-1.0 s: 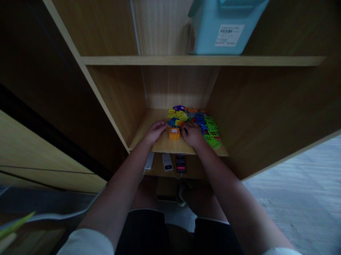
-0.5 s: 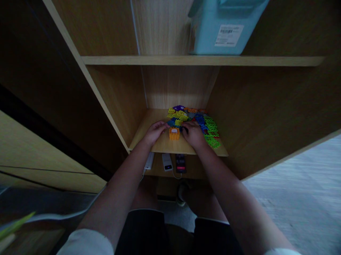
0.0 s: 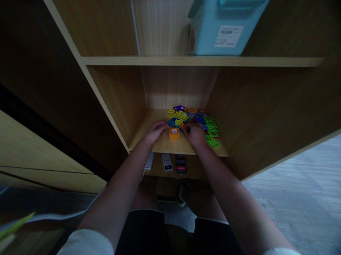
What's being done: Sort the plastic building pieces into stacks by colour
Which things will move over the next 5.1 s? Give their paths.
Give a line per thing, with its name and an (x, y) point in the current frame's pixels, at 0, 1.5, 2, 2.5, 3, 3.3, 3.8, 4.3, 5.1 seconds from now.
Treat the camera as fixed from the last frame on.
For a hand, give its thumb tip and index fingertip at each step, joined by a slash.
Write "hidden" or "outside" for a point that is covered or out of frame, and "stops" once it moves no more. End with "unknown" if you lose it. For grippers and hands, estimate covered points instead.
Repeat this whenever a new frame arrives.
flat orange toothed piece: (183, 127) (177, 125) (188, 124) (185, 124) (183, 123) (178, 124) (177, 123) (177, 123) (174, 129)
right hand: (183, 129)/(185, 128) (181, 131)/(177, 129) (189, 122)/(191, 116) (185, 125)/(188, 119) (187, 124)/(187, 123) (183, 127)/(179, 125) (178, 131)/(176, 123) (178, 130)/(179, 125) (177, 134)/(179, 128)

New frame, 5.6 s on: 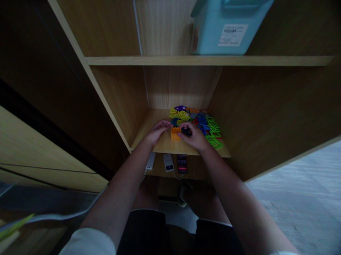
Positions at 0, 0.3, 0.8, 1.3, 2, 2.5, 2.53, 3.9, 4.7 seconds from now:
flat orange toothed piece: hidden hidden hidden hidden hidden hidden hidden (191, 111) (199, 115)
right hand: (179, 134)/(180, 128) (183, 129)/(181, 127) (185, 128)/(182, 128) (185, 127)/(181, 128) (184, 127)/(181, 128) (185, 127)/(181, 128) (185, 127)/(181, 128) (187, 114)/(191, 113) (198, 119)/(203, 111)

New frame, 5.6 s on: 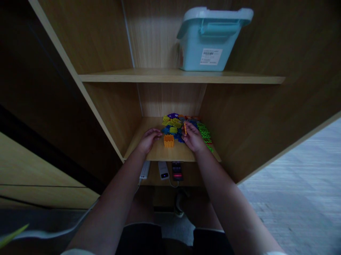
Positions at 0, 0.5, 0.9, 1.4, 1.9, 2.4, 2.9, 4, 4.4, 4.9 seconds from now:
right hand: (185, 127)/(185, 123) (182, 129)/(185, 125) (181, 131)/(184, 128) (180, 131)/(182, 128) (180, 130)/(182, 128) (181, 129)/(182, 128) (181, 129)/(182, 125) (183, 128)/(184, 123) stops

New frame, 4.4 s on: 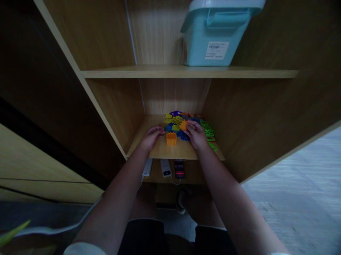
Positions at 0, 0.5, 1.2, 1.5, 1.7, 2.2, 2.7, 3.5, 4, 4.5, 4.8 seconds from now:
flat orange toothed piece: (184, 125) (185, 122) (185, 122) (184, 121) (184, 121) (177, 125) (170, 132) (171, 134) stops
left hand: (164, 130)/(162, 130) (163, 130)/(162, 130) (164, 130)/(162, 130) (163, 130)/(162, 130) (163, 130)/(162, 130) (164, 130)/(164, 129) (165, 132)/(164, 132) (169, 142)/(167, 129) stops
right hand: (186, 125)/(189, 123) (187, 124)/(189, 122) (185, 125)/(188, 122) (186, 124)/(188, 124) (186, 124)/(187, 124) (179, 130)/(179, 127) (171, 137)/(173, 134) (174, 138)/(175, 137) (173, 139)/(175, 138) (172, 140)/(174, 134) (172, 140)/(174, 134)

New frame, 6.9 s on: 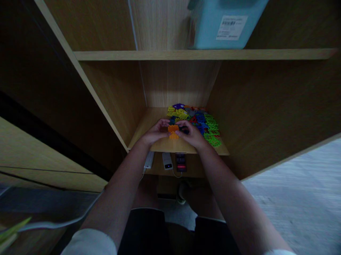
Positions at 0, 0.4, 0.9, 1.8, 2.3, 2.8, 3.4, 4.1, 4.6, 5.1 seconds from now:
left hand: (171, 135)/(170, 124) (173, 137)/(171, 124) (173, 137)/(171, 124) (174, 137)/(171, 124) (169, 125)/(169, 121) (168, 125)/(168, 121) (166, 123)/(165, 120) (163, 122)/(162, 119) (161, 121)/(161, 120) (159, 122)/(160, 122)
right hand: (176, 132)/(176, 125) (174, 134)/(176, 126) (174, 134)/(176, 125) (180, 128)/(179, 124) (177, 140)/(177, 123) (177, 140)/(177, 123) (175, 140)/(176, 122) stops

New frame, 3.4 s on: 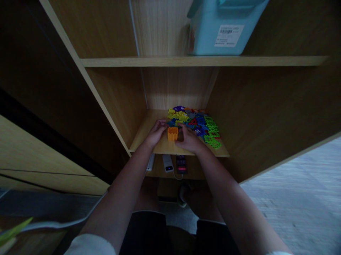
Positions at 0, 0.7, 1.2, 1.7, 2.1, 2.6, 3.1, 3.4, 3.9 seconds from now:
left hand: (167, 125)/(166, 122) (164, 125)/(163, 122) (161, 124)/(162, 122) (160, 124)/(161, 124) (160, 124)/(161, 124) (160, 126)/(160, 124) (168, 140)/(167, 131) stops

